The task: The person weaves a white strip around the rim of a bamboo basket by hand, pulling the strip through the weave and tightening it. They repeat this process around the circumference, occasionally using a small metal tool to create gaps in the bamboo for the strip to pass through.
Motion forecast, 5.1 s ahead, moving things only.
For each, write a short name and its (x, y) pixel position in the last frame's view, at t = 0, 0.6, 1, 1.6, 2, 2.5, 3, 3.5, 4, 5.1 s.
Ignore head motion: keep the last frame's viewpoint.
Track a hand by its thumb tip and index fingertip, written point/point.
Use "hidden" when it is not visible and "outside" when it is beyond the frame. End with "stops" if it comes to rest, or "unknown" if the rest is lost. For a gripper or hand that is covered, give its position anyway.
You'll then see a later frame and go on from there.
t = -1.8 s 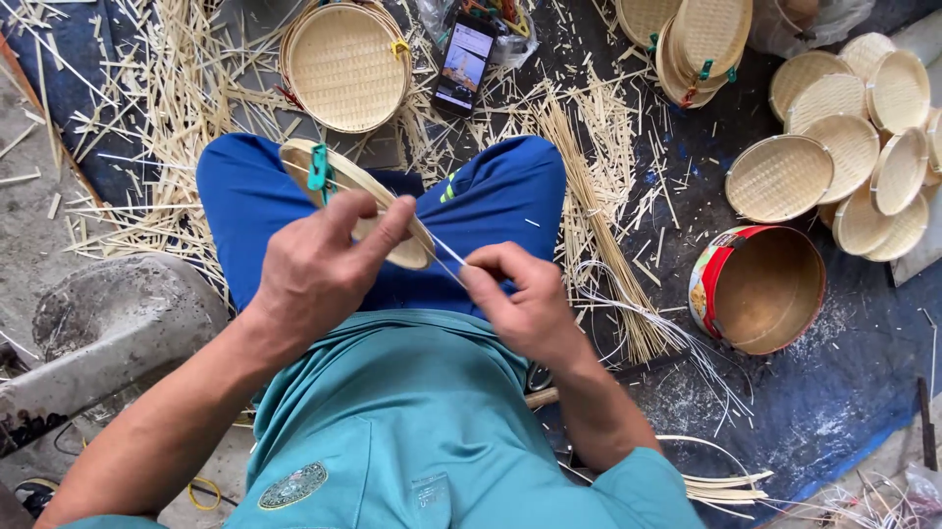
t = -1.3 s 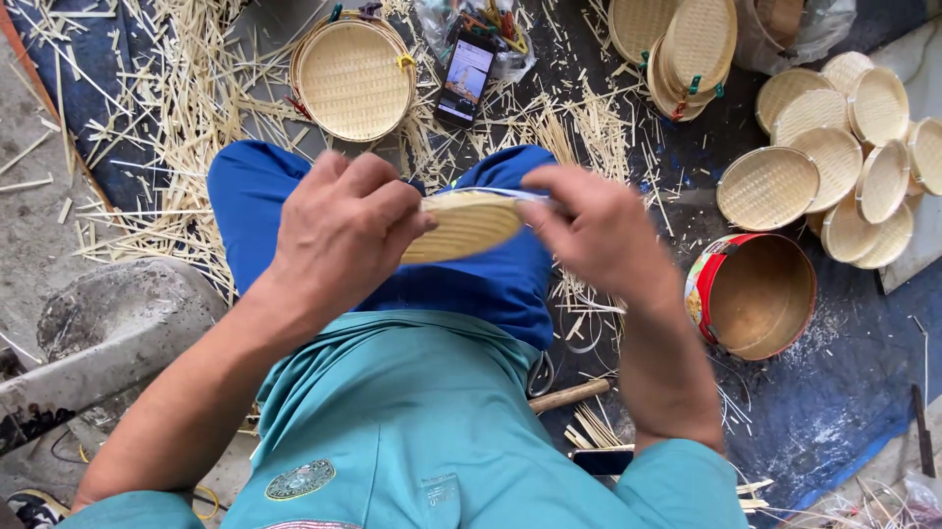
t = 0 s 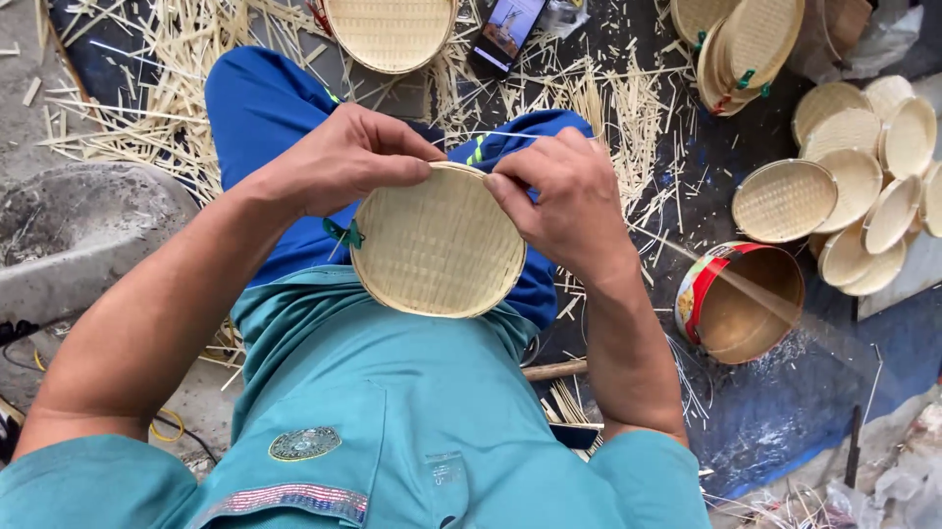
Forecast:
round woven bamboo basket with green clip: (437, 240) (434, 235) (435, 234) (423, 238) (418, 236) (421, 236) (411, 231) (412, 234) (390, 217) (443, 226)
long white binding strip: (508, 135) (513, 129) (536, 124) (542, 130) (534, 125) (549, 133) (549, 122) (447, 112) (579, 125) (383, 321)
long thin bamboo strip: (721, 272) hidden hidden hidden hidden hidden hidden hidden hidden (618, 233)
left hand: (426, 171)/(442, 166) (432, 160)/(438, 162) (429, 161)/(440, 159) (428, 164)/(432, 163) (426, 161)/(430, 158) (430, 162)/(425, 161) (420, 154)/(420, 152) (427, 159)/(425, 156) (404, 159)/(399, 151) (442, 186)/(449, 171)
right hand: (488, 180)/(500, 178) (482, 164)/(482, 165) (480, 165)/(479, 168) (463, 166)/(459, 163) (454, 158)/(452, 160) (456, 162)/(454, 162) (448, 158)/(440, 150) (451, 117)/(446, 102) (763, 135)/(763, 147) (707, 155)/(708, 153)

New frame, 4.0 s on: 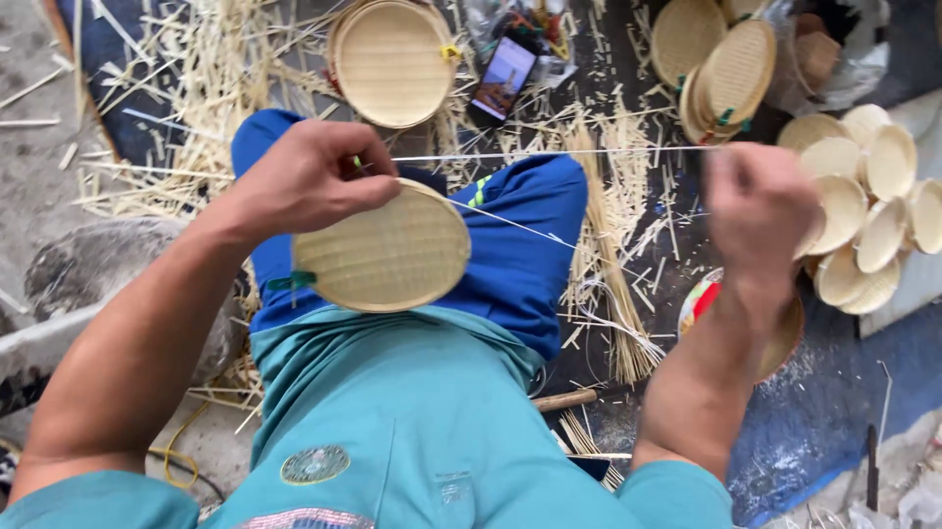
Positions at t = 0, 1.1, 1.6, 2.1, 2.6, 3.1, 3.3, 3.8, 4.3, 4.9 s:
round woven bamboo basket with green clip: (383, 245) (432, 252) (457, 269) (458, 267) (459, 268) (459, 268) (458, 271) (458, 271) (451, 254) (442, 253)
long white binding strip: (552, 153) (381, 346) (396, 359) (419, 283) (487, 338) (497, 351) (522, 325) (520, 280) (404, 249) (408, 253)
long thin bamboo strip: hidden (596, 249) (582, 264) (653, 284) (637, 285) hidden hidden hidden hidden (585, 188)
small metal needle tool: hidden hidden hidden (497, 208) (493, 204) (489, 208) (484, 216) (483, 222) (460, 235) (439, 247)
left hand: (393, 192)/(389, 185) (430, 215)/(436, 200) (466, 239)/(463, 227) (465, 238)/(464, 229) (465, 236)/(465, 225) (465, 239)/(466, 224) (467, 243)/(470, 227) (458, 252)/(471, 233) (426, 231)/(431, 208) (417, 216)/(420, 199)
right hand: (721, 152)/(723, 163) (677, 174)/(678, 172) (696, 171)/(695, 172) (518, 181)/(519, 173) (515, 172)/(508, 178) (517, 174)/(508, 179) (502, 186)/(498, 193) (490, 204)/(487, 204) (444, 241)/(439, 224) (449, 271)/(447, 246)

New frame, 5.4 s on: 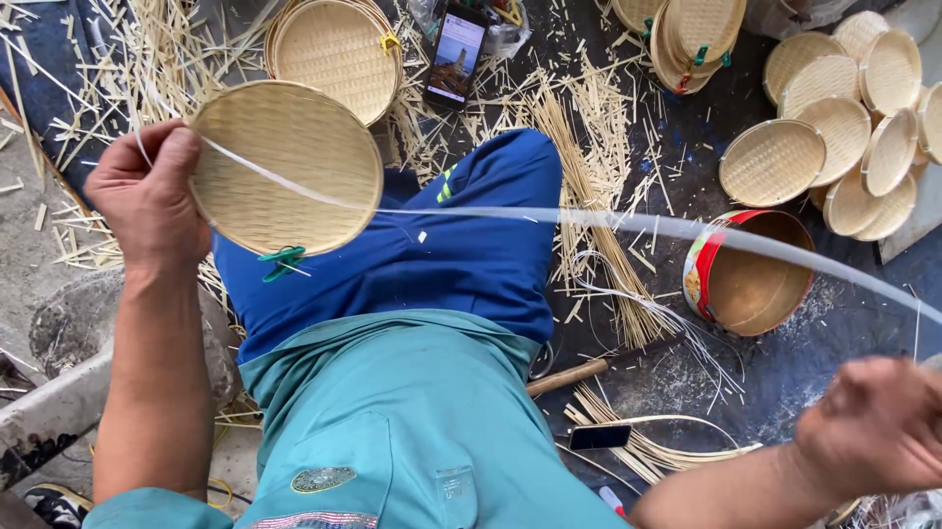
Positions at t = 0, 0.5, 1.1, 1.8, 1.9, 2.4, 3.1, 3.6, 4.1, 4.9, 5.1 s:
round woven bamboo basket with green clip: (284, 169) (362, 211) (413, 247) (399, 247) (397, 246) (409, 243) (400, 241) (392, 239) (397, 238) (398, 233) (397, 229)
long white binding strip: (589, 217) (621, 305) (492, 264) (501, 251) (503, 249) (509, 243) (491, 258) (504, 238) (369, 216) (351, 237) (352, 236)
long thin bamboo strip: hidden hidden (591, 201) (569, 189) (569, 200) (573, 204) (566, 83) (526, 69) (499, 60) (566, 116) (532, 101)
left hand: (182, 134)/(172, 129) (310, 176)/(311, 161) (391, 239)/(397, 226) (353, 222)/(353, 214) (348, 217)/(345, 213) (402, 244)/(404, 212) (373, 203)/(383, 196) (362, 238)/(361, 231) (346, 227)/(341, 220) (343, 274)/(357, 254) (352, 271)/(356, 253)
right hand: outside/(940, 469) (906, 304)/(869, 292) (448, 196)/(445, 187) (444, 193)/(441, 189) (445, 193)/(442, 190) (454, 190)/(450, 186) (556, 240)/(548, 230) (381, 235)/(384, 224) (402, 235)/(399, 235) (412, 235)/(408, 224) (412, 234)/(409, 226)

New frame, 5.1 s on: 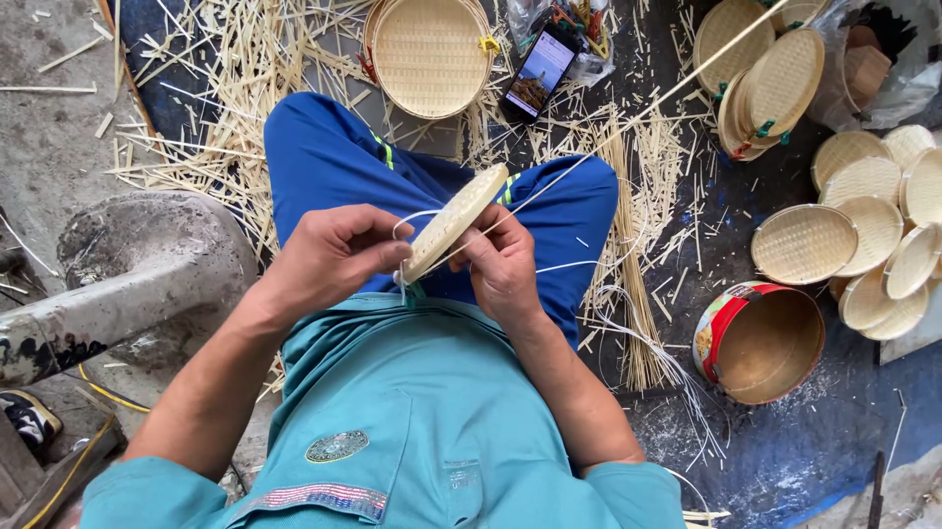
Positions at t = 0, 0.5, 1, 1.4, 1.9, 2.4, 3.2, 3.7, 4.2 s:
round woven bamboo basket with green clip: (453, 223) (459, 226) (460, 225) (461, 228) (456, 238) (450, 238) (429, 248) (419, 243) (436, 248)
long white binding strip: (409, 219) (415, 217) (428, 252) (442, 239) (453, 246) (556, 270) (568, 272) (576, 283) (572, 279)
long thin bamboo strip: (618, 135) (664, 149) (671, 159) (685, 184) (681, 177) (638, 155) (649, 213) (454, 205) (432, 171)
left hand: (403, 252)/(409, 237) (408, 249)/(412, 229) (409, 255)/(411, 262) (401, 258)/(401, 270) (419, 253)/(409, 264) (424, 250)/(417, 245) (414, 287)/(408, 285) (409, 265)/(417, 251) (412, 259)/(411, 253)
right hand: (465, 232)/(464, 223) (480, 232)/(478, 230) (481, 230)/(477, 224) (482, 236)/(478, 233) (474, 255)/(468, 251) (460, 261)/(453, 254) (441, 269)/(424, 256) (419, 260)/(402, 267) (422, 269)/(428, 252)

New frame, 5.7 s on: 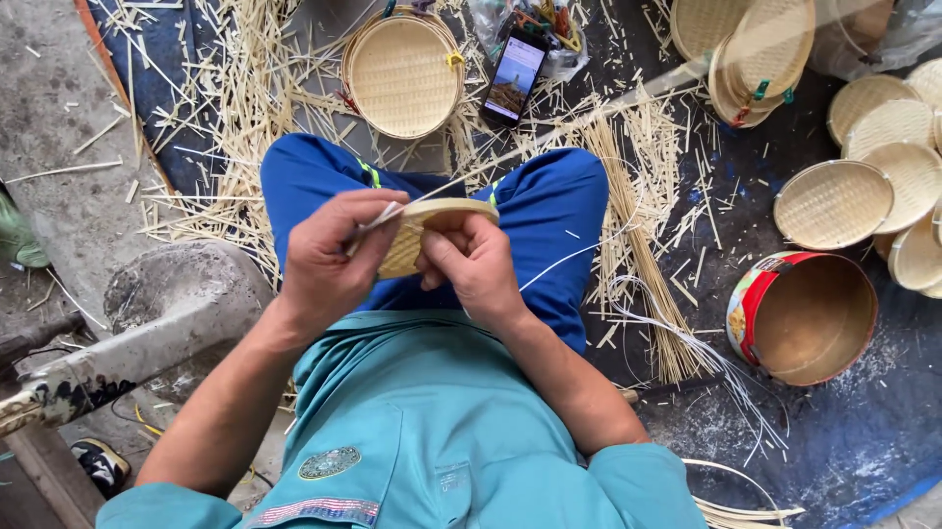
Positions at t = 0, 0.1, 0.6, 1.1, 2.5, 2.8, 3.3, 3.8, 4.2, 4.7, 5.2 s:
round woven bamboo basket with green clip: (427, 237) (409, 235) (322, 200) (381, 252) (411, 257) (423, 265) (467, 280) (471, 282) (471, 284) (445, 253) (441, 252)
long white binding strip: (556, 264) (562, 261) (380, 330) (405, 336) (438, 372) (444, 417) (422, 356) (421, 357) (422, 363) (415, 317) (433, 300)
long thin bamboo strip: (603, 113) (623, 111) hidden hidden (425, 122) (521, 81) (660, 300) (646, 289) (588, 225) (525, 157) (465, 141)
small metal needle tool: hidden hidden hidden hidden hidden hidden (506, 251) (504, 249) (493, 257) (432, 238) (427, 241)
left hand: (392, 226)/(396, 210) (379, 209)/(380, 194) (248, 159)/(247, 143) (356, 208)/(357, 187) (392, 213)/(397, 185) (421, 230)/(425, 202) (460, 276)/(472, 234) (467, 289)/(479, 243) (468, 290)/(484, 250) (428, 219)/(427, 203) (410, 218)/(412, 200)
right hand: (428, 239)/(421, 236) (425, 246)/(424, 247) outside/(657, 491) (650, 426)/(663, 419) (626, 276)/(629, 271) (702, 247)/(680, 241) (526, 230)/(526, 225) (525, 231)/(524, 224) (507, 240)/(508, 233) (504, 252)/(510, 233) (436, 239)/(439, 234)

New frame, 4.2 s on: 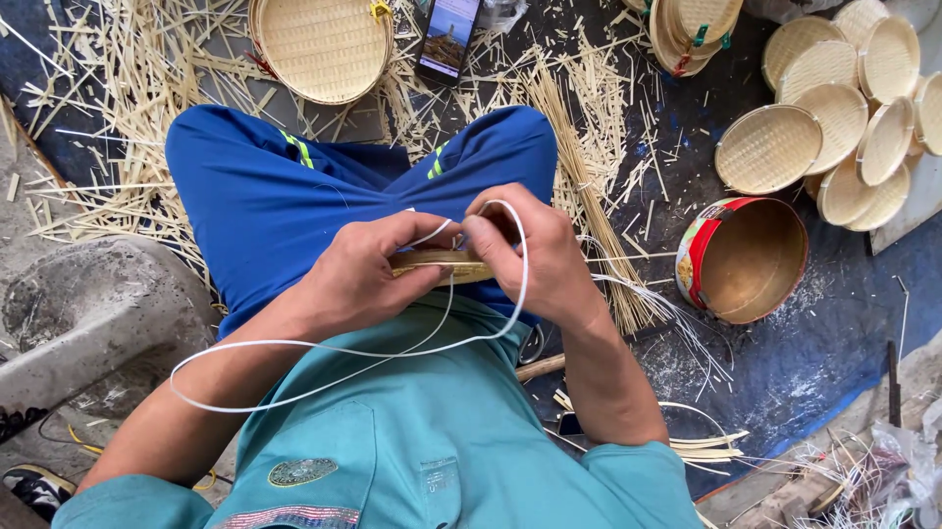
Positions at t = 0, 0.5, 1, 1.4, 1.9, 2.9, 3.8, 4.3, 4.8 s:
round woven bamboo basket with green clip: (442, 266) (411, 233) (405, 232) (403, 232) (408, 224) (319, 188) (416, 249) (407, 231) (405, 244)
long white binding strip: (397, 354) (384, 305) (401, 284) (405, 289) (366, 255) (417, 276) (462, 221) (363, 242) (370, 250)
long thin bamboo strip: (560, 194) (488, 122) (422, 107) (419, 74) hidden hidden hidden (508, 114) (591, 135)
small metal needle tool: (464, 235) (394, 218) (389, 221) (385, 223) hidden hidden hidden hidden hidden
left hand: (439, 271)/(452, 228) (388, 198)/(385, 179) (368, 197)/(368, 177) (373, 200)/(370, 181) (372, 192)/(372, 172) (267, 111)/(263, 104) (433, 215)/(443, 185) (385, 157)/(402, 147) (387, 178)/(405, 164)
right hand: (477, 216)/(478, 209) (475, 229)/(481, 210) (399, 218)/(401, 212) (401, 229)/(411, 227) (387, 211)/(394, 211) (686, 179)/(674, 157) (514, 171)/(494, 153) (587, 184)/(594, 170) (423, 224)/(426, 207)

